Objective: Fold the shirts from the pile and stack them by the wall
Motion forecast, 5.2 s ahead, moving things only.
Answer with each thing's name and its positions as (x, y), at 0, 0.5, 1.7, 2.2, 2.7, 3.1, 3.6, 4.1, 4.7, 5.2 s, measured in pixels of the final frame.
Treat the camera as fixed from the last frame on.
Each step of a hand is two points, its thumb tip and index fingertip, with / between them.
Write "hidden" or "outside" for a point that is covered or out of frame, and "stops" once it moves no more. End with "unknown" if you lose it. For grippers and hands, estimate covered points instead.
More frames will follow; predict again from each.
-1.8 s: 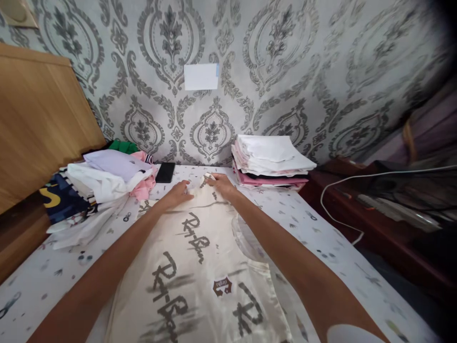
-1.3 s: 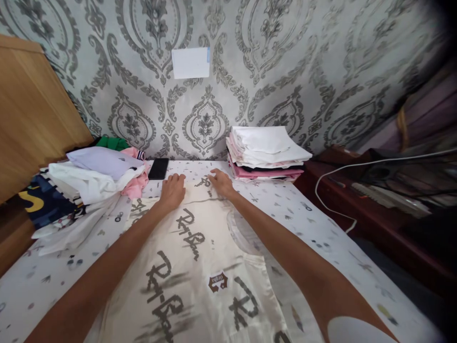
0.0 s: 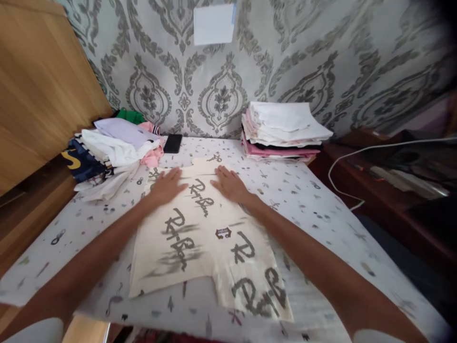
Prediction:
cream Ray-Ban print T-shirt: (194, 221) (197, 229) (195, 226) (194, 225) (192, 210) (193, 208) (192, 206) (193, 205) stops
left hand: (186, 184)/(182, 173) (205, 216)/(204, 194) (133, 280)/(154, 283) (144, 264)/(144, 269) (147, 224)/(149, 224) (148, 222)/(147, 214) (154, 224)/(148, 215) (150, 220)/(148, 211) (171, 225)/(174, 208) (162, 222)/(168, 200)
right hand: (210, 182)/(212, 171) (214, 211)/(211, 193) (277, 286)/(257, 280) (282, 284)/(260, 278) (252, 217)/(251, 222) (251, 216)/(251, 200) (256, 218)/(242, 207) (247, 201)/(236, 198) (231, 205)/(220, 194) (225, 200)/(220, 190)

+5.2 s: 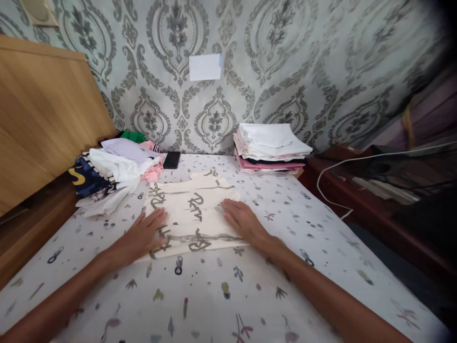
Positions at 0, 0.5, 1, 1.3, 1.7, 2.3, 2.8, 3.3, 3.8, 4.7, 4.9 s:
cream Ray-Ban print T-shirt: (194, 214) (194, 214) (194, 216) (195, 222) (194, 222) (188, 222) (190, 222) (195, 220) (211, 216) (229, 223) (229, 222)
left hand: (162, 234)/(168, 212) (160, 185)/(162, 185) (156, 195)/(154, 198) (150, 209)/(152, 214) (149, 209)/(150, 213) (166, 204)/(163, 188) (162, 211)/(158, 196) (148, 202)/(145, 201) (177, 180)/(176, 176) (238, 189)/(235, 187) (238, 190)/(239, 186)

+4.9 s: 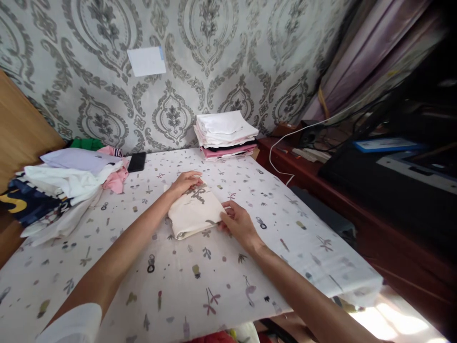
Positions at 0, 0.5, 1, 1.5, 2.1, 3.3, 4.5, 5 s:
cream Ray-Ban print T-shirt: (196, 211) (191, 210) (187, 213) (184, 213) (179, 218) (187, 209) (189, 219) (188, 212)
left hand: (200, 179)/(202, 175) (204, 219)/(199, 201) (171, 186)/(169, 189) (167, 188)/(162, 196) (164, 202)/(172, 197) (180, 206)/(176, 197) (192, 211)/(191, 196) (177, 225)/(176, 209)
right hand: (220, 212)/(219, 208) (183, 188)/(180, 183) (183, 187)/(181, 181) (181, 190)/(181, 183) (180, 188)/(178, 185) (163, 238)/(173, 239) (188, 197)/(187, 188) (186, 188)/(185, 183)

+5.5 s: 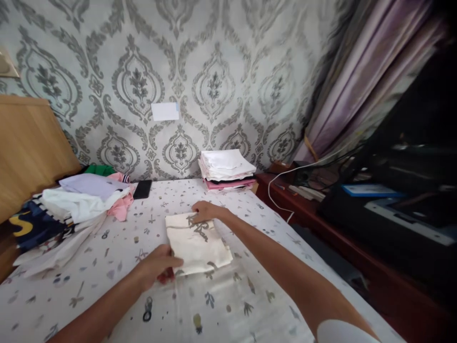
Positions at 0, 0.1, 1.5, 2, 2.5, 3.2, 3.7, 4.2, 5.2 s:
cream Ray-Ban print T-shirt: (197, 243) (197, 242) hidden (230, 162) stops
lavender Adidas T-shirt: (91, 185) (91, 185) (91, 185) (95, 183) (89, 182) (163, 239) (236, 198) (186, 262) (172, 262)
left hand: (187, 261)/(182, 256) (184, 257)/(181, 252) (170, 222)/(177, 216) (98, 192)/(104, 192) (103, 183)/(102, 182) (155, 236)/(161, 202) (105, 212)/(112, 202) (117, 229)/(120, 226) (54, 261)/(56, 258)

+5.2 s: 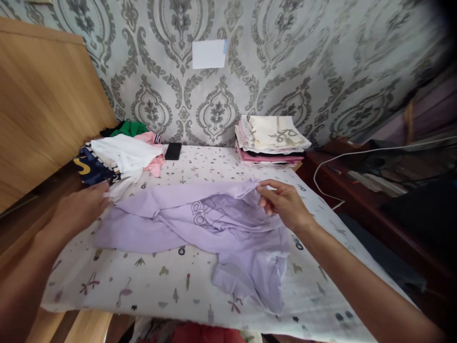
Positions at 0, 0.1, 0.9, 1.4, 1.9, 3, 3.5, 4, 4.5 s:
lavender Adidas T-shirt: (207, 221) (206, 220) (200, 211) (206, 213) (214, 216) (246, 215) (244, 223) (232, 236) (217, 233)
left hand: (111, 199)/(112, 198) (136, 209)/(140, 203) (145, 189)/(147, 185) (156, 209)/(153, 207) (249, 175)/(252, 175) (273, 196)/(274, 193) (187, 230)/(188, 223) (169, 331)/(175, 324) (170, 188)/(170, 181)
right hand: (252, 187)/(255, 188) (253, 177)/(256, 179) (247, 173)/(248, 168) (276, 217)/(282, 225) (284, 218)/(281, 220) (326, 253)/(313, 246) (311, 295)/(307, 290) unknown

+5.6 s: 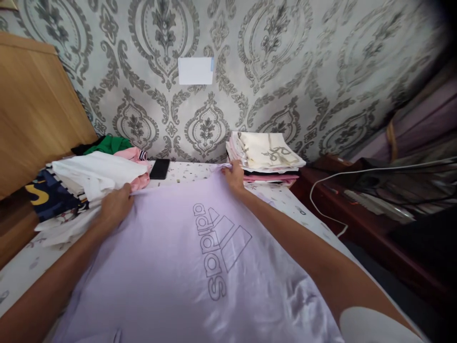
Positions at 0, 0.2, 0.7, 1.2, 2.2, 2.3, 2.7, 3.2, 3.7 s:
left hand: (130, 195)/(130, 193) (127, 195)/(127, 192) (137, 211)/(144, 205) (127, 185)/(131, 183) (127, 200)/(126, 194) (132, 198)/(131, 192) (138, 200)/(135, 196) (113, 195)/(122, 190) (125, 234)/(125, 218)

